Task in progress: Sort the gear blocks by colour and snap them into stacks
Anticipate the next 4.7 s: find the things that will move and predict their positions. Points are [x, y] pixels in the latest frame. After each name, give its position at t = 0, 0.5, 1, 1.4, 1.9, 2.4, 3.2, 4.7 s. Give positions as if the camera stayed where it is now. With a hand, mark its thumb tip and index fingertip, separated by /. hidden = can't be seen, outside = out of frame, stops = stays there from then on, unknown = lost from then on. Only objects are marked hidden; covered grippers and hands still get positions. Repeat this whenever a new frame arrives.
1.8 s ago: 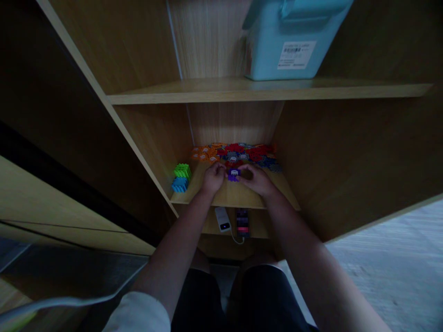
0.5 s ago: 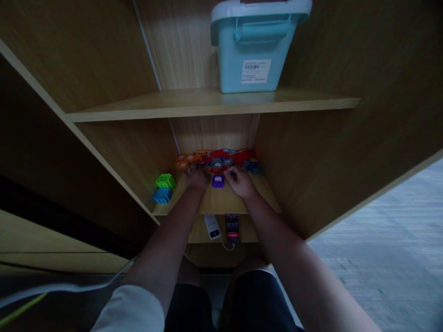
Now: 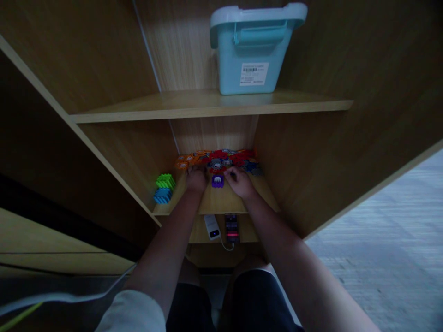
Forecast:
purple gear block: hidden [203, 177] [200, 176] [196, 173] [196, 170] [206, 172] [215, 177] [217, 179]
left hand: [205, 174]/[206, 171] [206, 179]/[205, 180] [204, 178]/[202, 170] [195, 168]/[191, 163] [194, 167]/[192, 163] [203, 171]/[198, 172] [205, 176]/[204, 172] [216, 187]/[213, 176]
right hand: [225, 172]/[225, 175] [225, 172]/[226, 176] [225, 172]/[226, 176] [224, 173]/[224, 176] [223, 175]/[222, 178] [212, 186]/[211, 177] [218, 181]/[220, 178] [220, 185]/[220, 179]

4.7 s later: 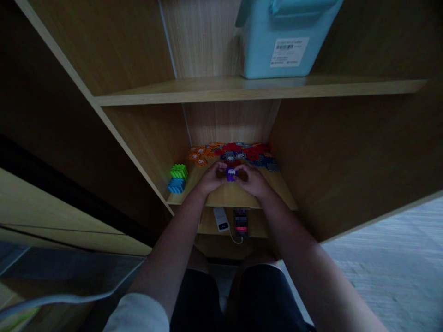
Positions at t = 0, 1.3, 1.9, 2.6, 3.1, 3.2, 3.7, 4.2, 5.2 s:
purple gear block stack: [231, 175] [232, 175] [231, 175] [231, 175] [232, 175] [231, 175] [231, 175] [232, 175] [199, 178]
purple gear block: [231, 172] [232, 171] [231, 171] [231, 171] [232, 171] [231, 171] [231, 171] [232, 172] [199, 176]
left hand: [230, 179]/[227, 168] [230, 178]/[227, 168] [229, 178]/[227, 168] [228, 178]/[227, 169] [231, 180]/[228, 166] [232, 181]/[228, 165] [232, 181]/[228, 166] [226, 175]/[224, 164] [228, 324]/[239, 325]
right hand: [234, 177]/[234, 171] [234, 178]/[235, 168] [233, 179]/[235, 167] [233, 179]/[234, 167] [233, 180]/[234, 166] [233, 181]/[234, 166] [233, 180]/[234, 166] [233, 182]/[233, 167] [201, 187]/[202, 170]

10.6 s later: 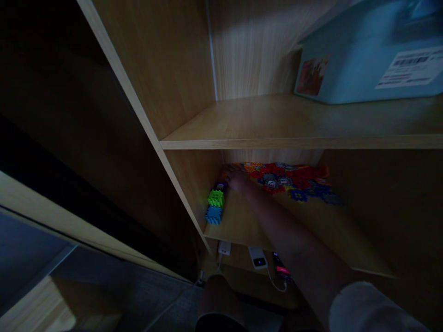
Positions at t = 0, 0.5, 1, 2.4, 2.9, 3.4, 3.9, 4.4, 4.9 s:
orange gear block: hidden [231, 182] [248, 196] [264, 204] [262, 205] [261, 205] [269, 211] [268, 211] [267, 215]
orange gear block: hidden hidden hidden hidden hidden hidden hidden [287, 199] [271, 207]
right hand: [226, 177]/[222, 170] [232, 180]/[231, 176] [249, 201]/[244, 195] [281, 209]/[278, 203] [285, 205]/[285, 203] [285, 209]/[278, 200] [289, 206]/[291, 198] [289, 206]/[286, 196] [276, 217]/[273, 204]

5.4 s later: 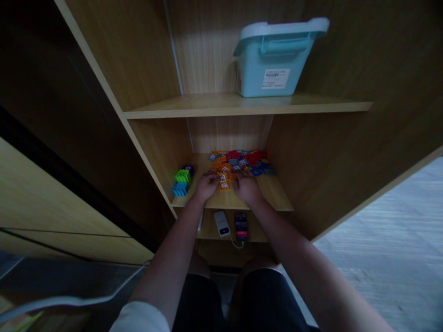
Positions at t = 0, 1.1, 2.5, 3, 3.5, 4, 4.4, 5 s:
left hand: [220, 176]/[218, 184] [216, 178]/[218, 179] [219, 185]/[221, 180] stops
right hand: [235, 181]/[232, 176] [227, 189]/[227, 183] [230, 185]/[230, 178] [229, 185]/[229, 178] [239, 178]/[236, 176] [234, 183]/[232, 182] stops

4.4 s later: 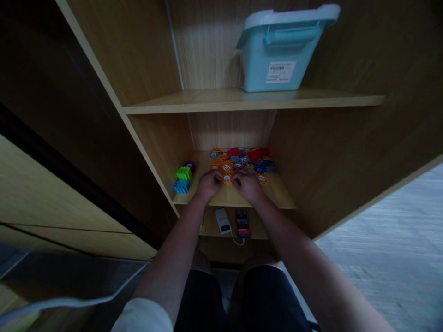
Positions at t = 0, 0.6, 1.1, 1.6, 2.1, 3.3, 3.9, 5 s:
orange gear block: hidden hidden hidden hidden hidden [235, 173] [227, 173] [227, 176]
right hand: [234, 181]/[233, 181] [236, 180]/[235, 181] [235, 180]/[234, 181] [235, 180]/[234, 181] [236, 179]/[235, 179] [237, 177]/[238, 172] [232, 178]/[230, 176] [231, 180]/[231, 175]

